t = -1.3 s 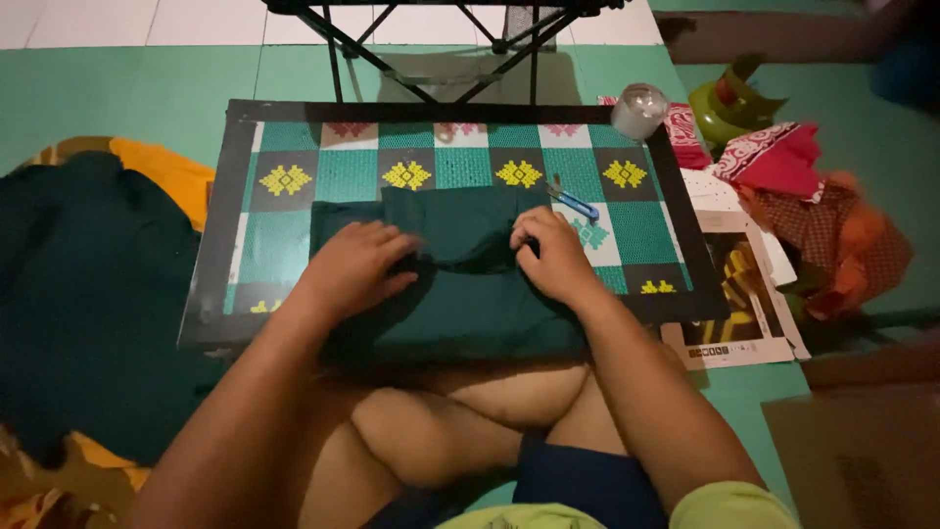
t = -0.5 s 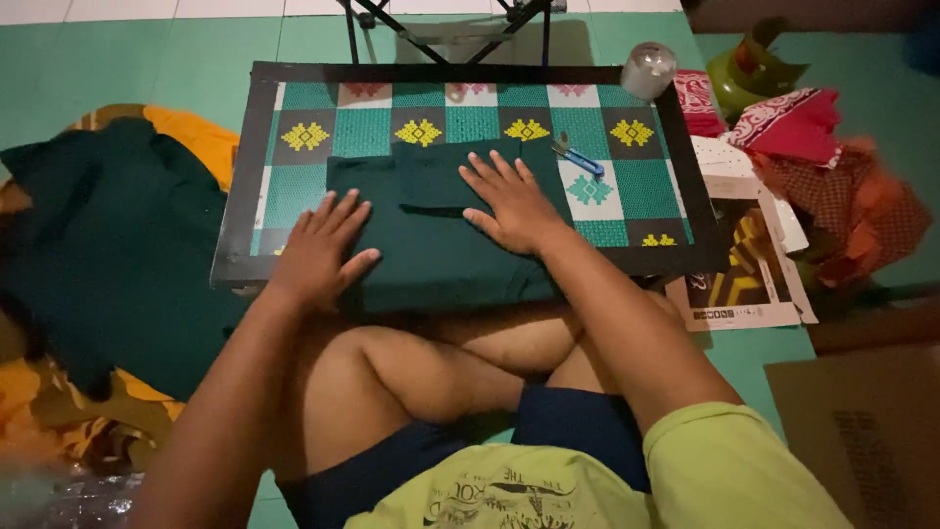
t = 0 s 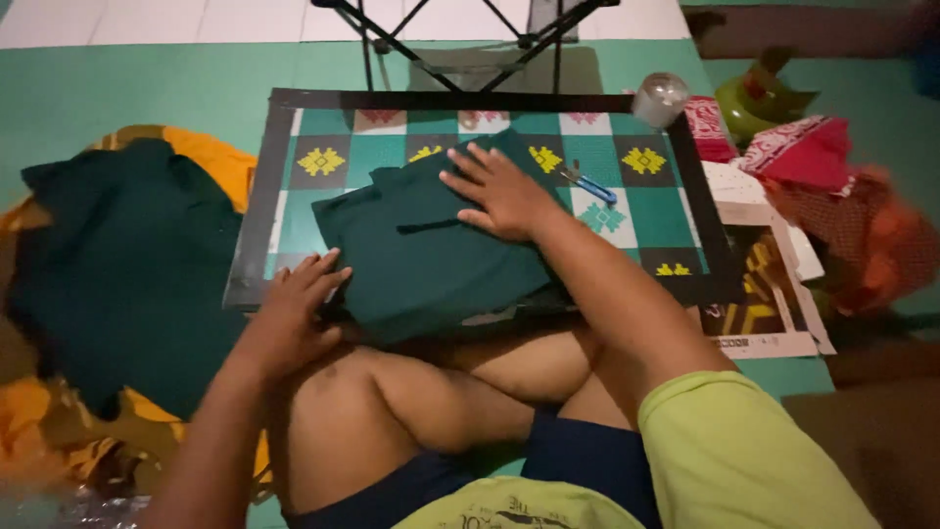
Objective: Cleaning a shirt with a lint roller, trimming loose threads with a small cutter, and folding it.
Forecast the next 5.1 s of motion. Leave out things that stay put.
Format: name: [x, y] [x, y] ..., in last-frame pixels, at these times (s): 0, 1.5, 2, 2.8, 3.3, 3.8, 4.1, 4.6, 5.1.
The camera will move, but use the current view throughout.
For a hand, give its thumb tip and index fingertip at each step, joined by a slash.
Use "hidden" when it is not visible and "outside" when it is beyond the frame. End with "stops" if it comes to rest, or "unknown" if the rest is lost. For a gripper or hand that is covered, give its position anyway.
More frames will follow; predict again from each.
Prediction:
dark green shirt: [438, 242] [458, 229] [454, 246] [454, 211] [446, 212] [408, 219] [412, 216] [418, 255] [469, 269]
left hand: [342, 332]/[354, 273] [445, 334]/[457, 293] [363, 323]/[364, 309] [460, 269]/[447, 206] [382, 242]/[406, 212] [441, 299]/[453, 256] [405, 288]/[420, 272] [333, 255]/[341, 236] [398, 277]/[399, 268]
right hand: [457, 215]/[441, 177] [484, 331]/[473, 308] [559, 324]/[515, 307] [494, 234]/[509, 195] [497, 284]/[486, 255] [498, 302]/[483, 264] [512, 287]/[501, 272] [487, 245]/[481, 249] [532, 251]/[566, 243]

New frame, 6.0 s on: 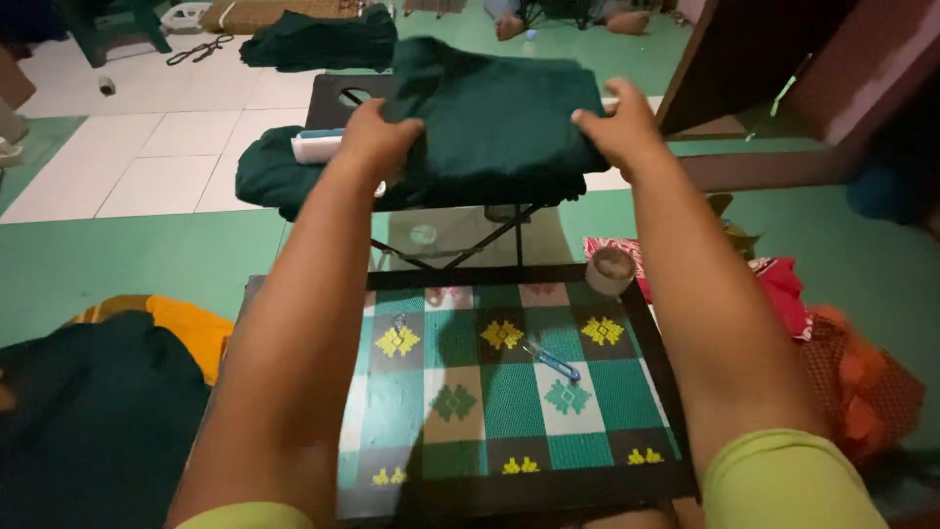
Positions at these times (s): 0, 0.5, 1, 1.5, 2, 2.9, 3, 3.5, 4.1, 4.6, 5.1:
dark green shirt: [492, 121] [507, 164] stops
dark green shirt: [96, 419] [96, 419] [96, 419] [96, 419] [96, 419] [96, 419] [96, 419] [96, 419] [110, 475] [102, 495] outside
left hand: [416, 125]/[405, 116] [480, 259]/[484, 206] [432, 454]/[418, 411] [442, 466]/[426, 418] [437, 475]/[421, 425] outside outside outside outside outside outside
right hand: [576, 111]/[605, 84] [503, 209]/[508, 186] [456, 444]/[463, 399] [465, 435]/[469, 393] [457, 433]/[457, 387] [454, 438]/[459, 391] [453, 437]/[458, 390] [449, 442]/[449, 400] [363, 477]/[362, 428] [369, 479]/[368, 433] outside

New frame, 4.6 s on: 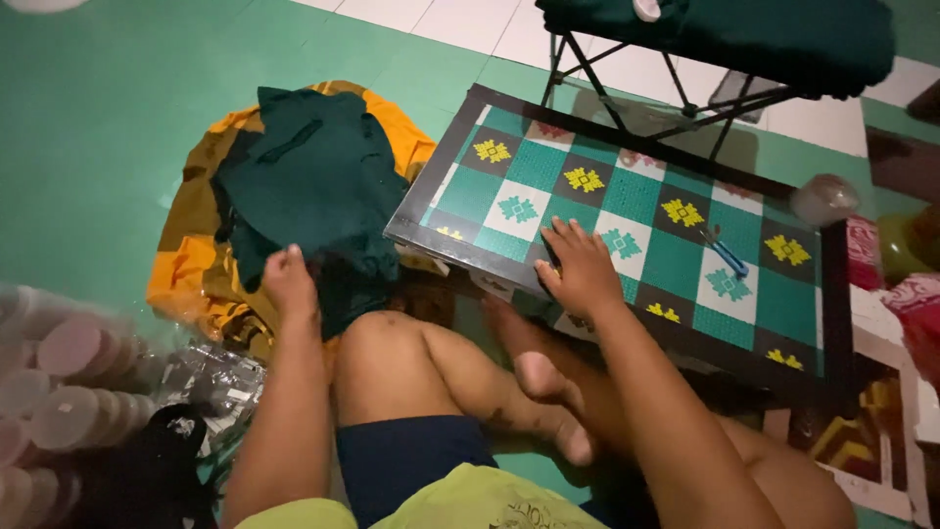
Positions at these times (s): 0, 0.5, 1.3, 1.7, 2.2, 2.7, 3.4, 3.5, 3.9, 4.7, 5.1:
dark green shirt: [316, 213] [462, 287] [600, 351] [614, 316] [622, 318] [618, 322] [614, 329] [624, 323] [636, 286] [627, 173] [592, 172]
small blue thread cutter: [727, 256] [727, 256] [727, 256] [727, 256] [744, 248] [834, 190] [842, 187] stops
left hand: [295, 249]/[292, 252] [513, 275]/[498, 284] [511, 356]/[523, 316] [490, 297]/[492, 291] [550, 335]/[547, 332] [563, 335]/[561, 334] [555, 336]/[555, 311] [517, 303]/[529, 279] [445, 195]/[446, 190] [471, 7]/[468, 9] [461, 40]/[461, 37]
right hand: [537, 261]/[543, 233] [491, 302]/[488, 288] [670, 316]/[649, 330] [708, 277]/[697, 295] [739, 251]/[741, 253] [825, 200]/[849, 177] [684, 352]/[668, 345] [732, 341]/[714, 338] [865, 331]/[848, 318] outside [720, 197]/[714, 203]

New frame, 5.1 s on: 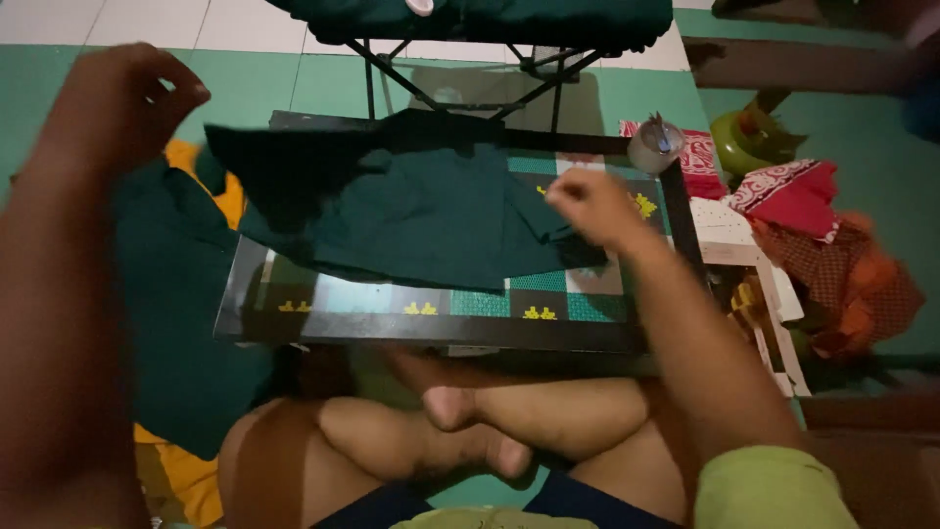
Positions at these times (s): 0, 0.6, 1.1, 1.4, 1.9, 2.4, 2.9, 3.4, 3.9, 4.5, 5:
dark green shirt: [419, 203] [423, 222] [451, 247] [435, 253] [466, 262] [451, 252] [452, 291] [453, 309] [455, 79] [450, 242] [446, 249]
left hand: [194, 100]/[195, 95] [326, 215]/[317, 178] [314, 245]/[307, 244] [296, 220]/[298, 219] [247, 256]/[227, 241] [138, 157]/[141, 174] [179, 277]/[186, 285] [208, 293]/[236, 300] outside [272, 310]/[271, 302] [272, 325]/[269, 318]
right hand: [551, 195]/[548, 201] [487, 268]/[475, 237] [553, 257]/[550, 258] [523, 179]/[535, 141] [670, 183]/[669, 178] [812, 170]/[780, 171] [734, 229]/[730, 220] [703, 247]/[682, 253] outside [625, 303]/[622, 294] [620, 333]/[624, 329]

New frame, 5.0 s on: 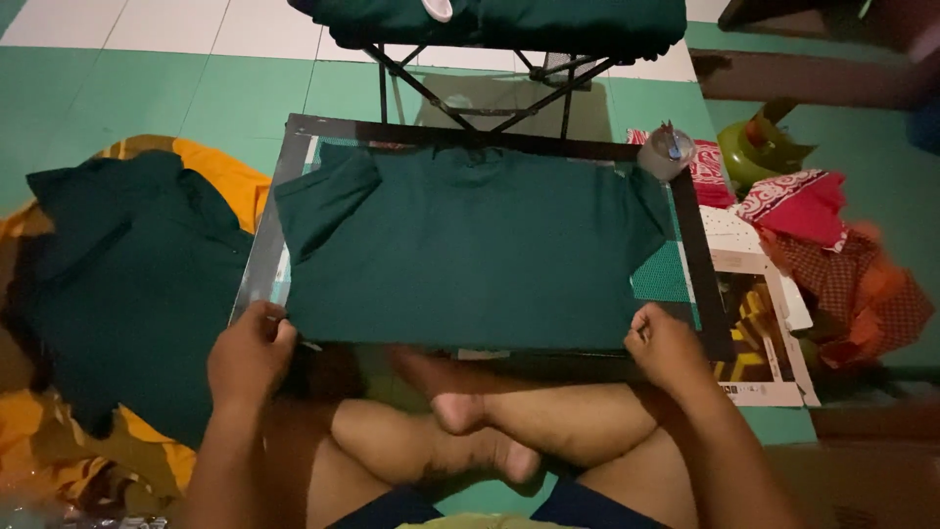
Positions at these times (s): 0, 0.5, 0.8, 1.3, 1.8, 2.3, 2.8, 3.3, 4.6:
dark green shirt: [463, 250] [486, 258] [486, 258] [486, 258] [505, 267] [482, 268] [475, 268] [481, 268] [484, 267]
low checkered table with black frame: [488, 232] [486, 236] [484, 243] [483, 258] stops
left hand: [286, 324]/[283, 317] [273, 242]/[245, 237] [265, 266]/[266, 290] [307, 273]/[291, 247] [397, 262]/[368, 229] [314, 236]/[276, 227] [320, 210]/[295, 205] [298, 193]/[284, 198] [368, 215]/[337, 194]
right hand: [631, 339]/[635, 335] [653, 249]/[672, 232] [689, 268]/[718, 254] [664, 256]/[685, 233] [719, 215]/[720, 220] [549, 263]/[560, 227] [566, 264]/[581, 229] stops

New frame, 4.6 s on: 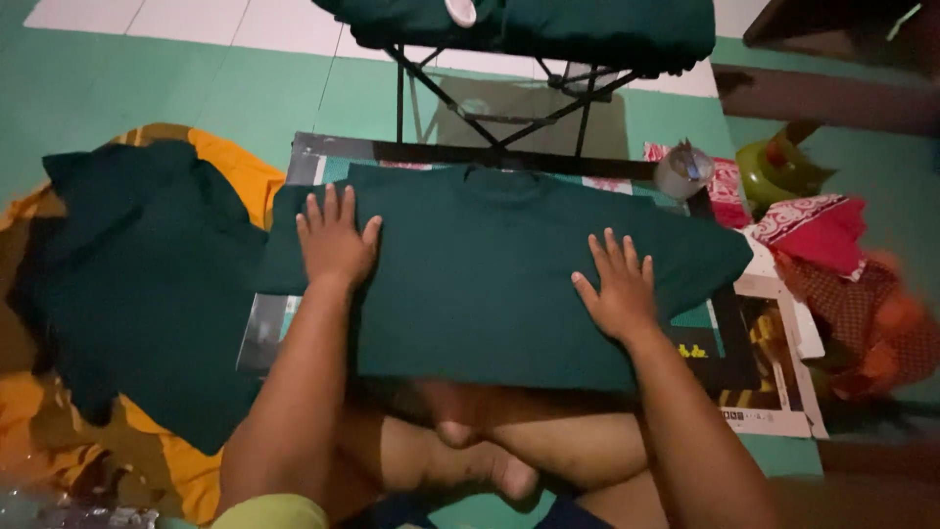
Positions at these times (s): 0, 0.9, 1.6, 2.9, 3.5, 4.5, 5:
dark green shirt: [492, 276] [477, 282] [477, 282] [477, 282] [471, 282] [483, 285] [481, 283]
white lint roller: [461, 12] outside [595, 131] [547, 275] [560, 280] stops
left hand: [378, 217]/[349, 194] [371, 219]/[345, 193] [364, 224]/[338, 201] [471, 254]/[450, 219] stops
right hand: [576, 275]/[591, 241] [445, 3]/outside [680, 154]/[667, 158] [626, 247]/[602, 238] [694, 264]/[701, 269] [707, 253]/[713, 255] [722, 280]/[727, 283]

